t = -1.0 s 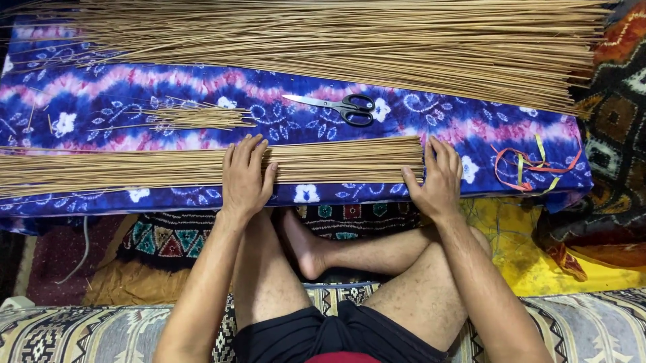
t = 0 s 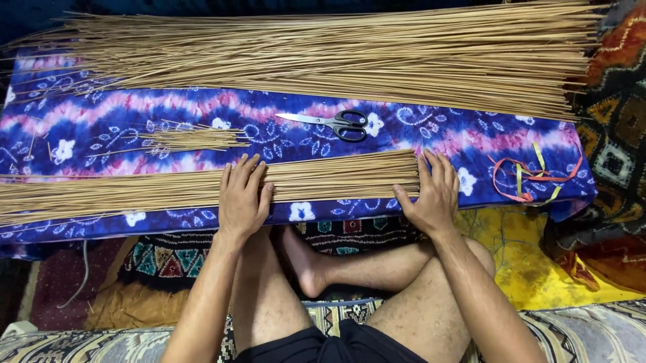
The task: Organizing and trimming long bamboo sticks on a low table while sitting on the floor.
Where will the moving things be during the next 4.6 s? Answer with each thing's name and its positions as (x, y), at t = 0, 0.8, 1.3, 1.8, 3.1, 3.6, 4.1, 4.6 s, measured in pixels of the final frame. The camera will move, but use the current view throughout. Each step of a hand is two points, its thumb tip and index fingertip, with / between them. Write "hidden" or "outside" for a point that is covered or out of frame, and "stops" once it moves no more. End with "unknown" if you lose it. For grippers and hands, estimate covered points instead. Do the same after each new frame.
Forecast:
left hand: (272, 184)/(264, 163) (270, 183)/(262, 162) (253, 173)/(243, 153) (205, 140)/(191, 127) (206, 95)/(199, 91) (204, 95)/(205, 87) (202, 92)/(200, 86) (207, 106)/(201, 104)
right hand: (395, 188)/(418, 158) (391, 188)/(416, 156) (374, 182)/(400, 144) (255, 143)/(264, 117) (230, 113)/(247, 89) (234, 115)/(251, 89) (257, 108)/(274, 94) (282, 103)/(285, 96)

